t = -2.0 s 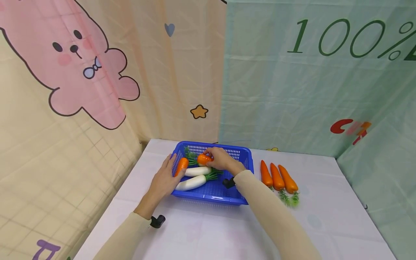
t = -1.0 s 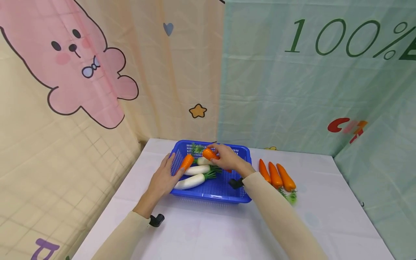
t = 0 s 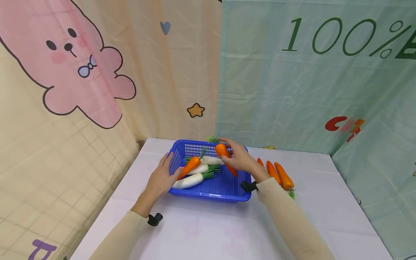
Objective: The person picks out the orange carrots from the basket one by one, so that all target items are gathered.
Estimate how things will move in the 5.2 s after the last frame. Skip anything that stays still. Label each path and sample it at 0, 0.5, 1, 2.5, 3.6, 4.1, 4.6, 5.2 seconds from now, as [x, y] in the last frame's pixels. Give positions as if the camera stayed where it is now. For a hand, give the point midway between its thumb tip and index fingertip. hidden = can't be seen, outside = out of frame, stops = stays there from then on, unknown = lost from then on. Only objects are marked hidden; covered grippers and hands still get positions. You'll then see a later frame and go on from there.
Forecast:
orange toy carrot with green leaves: [226, 158] [229, 158] [237, 154] [283, 158] [298, 171] [293, 179] stops
right hand: [219, 148] [228, 143] [240, 146] [293, 159] [305, 176] [303, 180] [302, 180] [299, 171]

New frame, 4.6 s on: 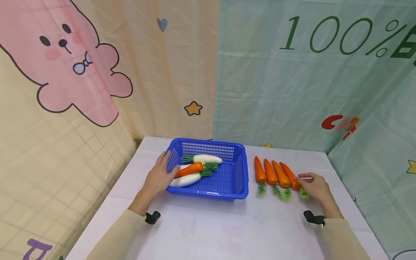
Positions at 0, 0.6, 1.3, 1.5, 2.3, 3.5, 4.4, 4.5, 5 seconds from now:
orange toy carrot with green leaves: [190, 170] [190, 170] [190, 170] [190, 170] [190, 170] [189, 170] [191, 169] [193, 169] [199, 167]
right hand: [299, 178] [296, 169] [255, 154] [244, 152] [210, 155] [190, 169] [194, 169] [195, 169] [203, 167]

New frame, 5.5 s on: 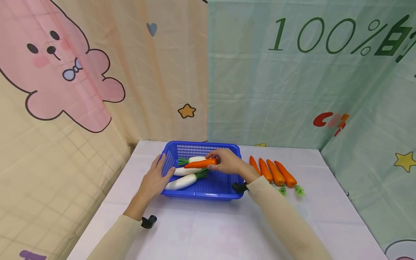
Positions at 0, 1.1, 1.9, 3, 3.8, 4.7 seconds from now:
orange toy carrot with green leaves: [202, 164] [235, 156] [264, 157] [293, 165] [294, 173] [293, 175]
right hand: [205, 165] [238, 158] [268, 160] [299, 170] [301, 178] [303, 175]

